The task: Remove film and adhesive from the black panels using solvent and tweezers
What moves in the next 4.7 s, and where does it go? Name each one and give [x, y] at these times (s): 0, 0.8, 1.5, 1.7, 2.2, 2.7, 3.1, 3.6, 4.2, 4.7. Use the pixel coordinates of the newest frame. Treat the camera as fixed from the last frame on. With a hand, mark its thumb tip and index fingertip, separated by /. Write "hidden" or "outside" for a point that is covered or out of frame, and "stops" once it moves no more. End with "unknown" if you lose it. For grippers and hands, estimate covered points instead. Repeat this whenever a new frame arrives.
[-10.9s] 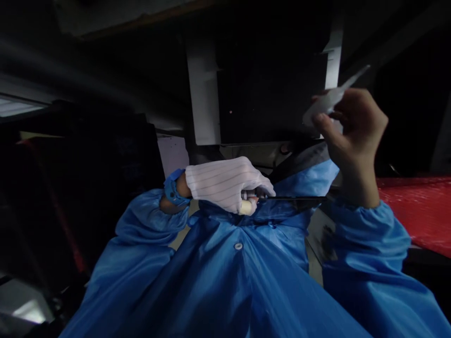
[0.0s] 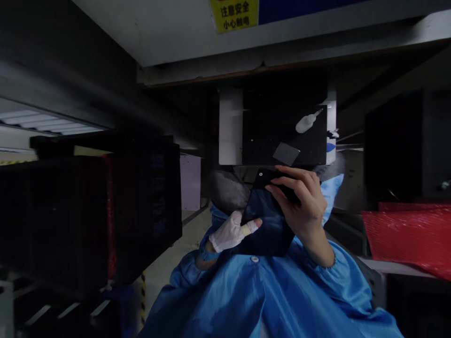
small white squeeze bottle: [307, 123] [307, 123] [307, 123] [307, 123] [307, 123] [307, 123] [307, 123] [333, 146] [327, 154] [362, 167]
glossy black panel: [266, 213] [265, 217] [243, 158] [243, 153] [253, 157] [259, 155] [263, 153] [256, 154] [260, 154] [271, 153]
clear protective film: hidden hidden hidden [253, 130] [248, 134] [257, 138] [250, 145] [240, 151] [245, 153] [257, 149]
left hand: [254, 222]/[254, 215] [257, 221]/[254, 213] [239, 143]/[242, 136] [245, 133]/[247, 129] [245, 140]/[244, 126] [259, 147]/[254, 130] [246, 148]/[246, 148] [226, 146]/[226, 146] [229, 140]/[226, 144] [243, 134]/[238, 137]
right hand: [268, 183]/[271, 180] [276, 184]/[271, 182] [267, 143]/[261, 142] [263, 134]/[258, 137] [256, 136]/[252, 137] [266, 127]/[263, 126] [297, 132]/[320, 119] [315, 142]/[319, 148] [311, 149]/[318, 150] [356, 168]/[353, 163]

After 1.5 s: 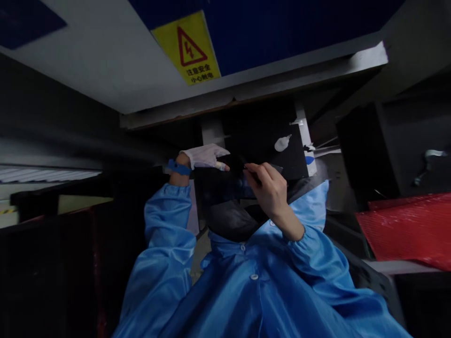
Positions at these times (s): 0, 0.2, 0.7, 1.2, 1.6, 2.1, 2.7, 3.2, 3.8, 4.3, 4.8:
small white squeeze bottle: [283, 144] [283, 144] [283, 144] [283, 144] [283, 144] [309, 161] [306, 168] [338, 176] [338, 184] [336, 183] [334, 182]
glossy black panel: [229, 183] [229, 177] [239, 179] [244, 177] [249, 172] [242, 174] [246, 174] [256, 171] [262, 171] stops
clear protective film: hidden [234, 155] [232, 157] [239, 161] [235, 167] [226, 173] [231, 176] [242, 170] [251, 171] stops
left hand: [224, 167]/[226, 160] [228, 157]/[230, 152] [230, 162]/[227, 150] [244, 168]/[237, 152] [232, 170]/[232, 171] [212, 171]/[213, 171] [214, 166]/[212, 170] [226, 159]/[223, 162] [239, 159]/[233, 164] stops
right hand: [247, 168]/[242, 166] [243, 159]/[240, 161] [238, 159]/[235, 160] [245, 153]/[242, 152] [274, 152]/[292, 139] [292, 160]/[297, 163] [290, 166]/[298, 165] [334, 178]/[331, 172] [332, 180]/[328, 181] [328, 178]/[326, 179] [325, 178]/[325, 177]

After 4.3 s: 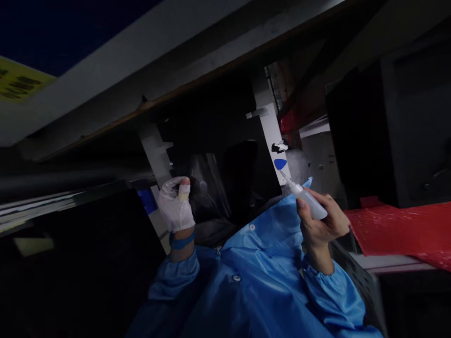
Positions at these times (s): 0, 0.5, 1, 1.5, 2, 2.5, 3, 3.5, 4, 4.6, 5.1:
small white squeeze bottle: [309, 202] [306, 201] [306, 201] [305, 201] [302, 203] [302, 205] [304, 212] [308, 221] [301, 205] [299, 200] [320, 197]
glossy black panel: [222, 183] [220, 183] [220, 183] [220, 183] [220, 183] [219, 184] [218, 182] [218, 183] [217, 181] [217, 182] [210, 186]
right hand: [298, 196]/[299, 191] [295, 195]/[297, 190] [293, 195]/[297, 190] [293, 194]/[297, 189] [290, 197]/[296, 190] [291, 201]/[297, 194] [292, 207]/[299, 200] [297, 212]/[302, 207] [290, 199]/[295, 193] [289, 194]/[295, 190] [313, 191]/[314, 184]

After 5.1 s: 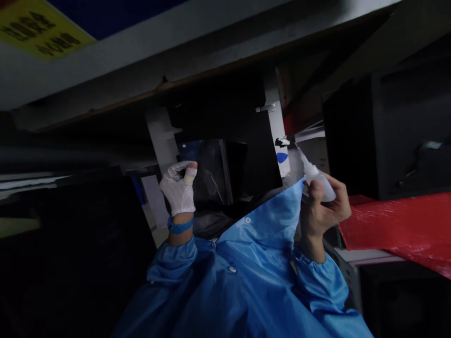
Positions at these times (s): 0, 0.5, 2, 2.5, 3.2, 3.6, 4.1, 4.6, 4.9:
small white squeeze bottle: [319, 183] [236, 106] [228, 105] stops
glossy black panel: [215, 174] [172, 214] hidden [229, 158] [233, 158] [236, 163] [234, 160] [242, 163] [241, 161]
clear protective film: [214, 172] [154, 202] hidden [216, 161] [220, 162] [237, 160] [233, 158] [246, 160] [246, 159]
small metal scraper blade: hidden hidden [317, 118] [317, 167] [294, 162] [293, 158] [282, 155] [283, 154] [279, 152]
left hand: [192, 161]/[188, 165] [149, 179]/[161, 182] unknown
right hand: [313, 178]/[313, 174] [236, 117]/[233, 101] [322, 100]/[325, 122] [320, 155]/[311, 158] [287, 157]/[294, 162] [287, 147]/[290, 157] [276, 148]/[281, 157] stops

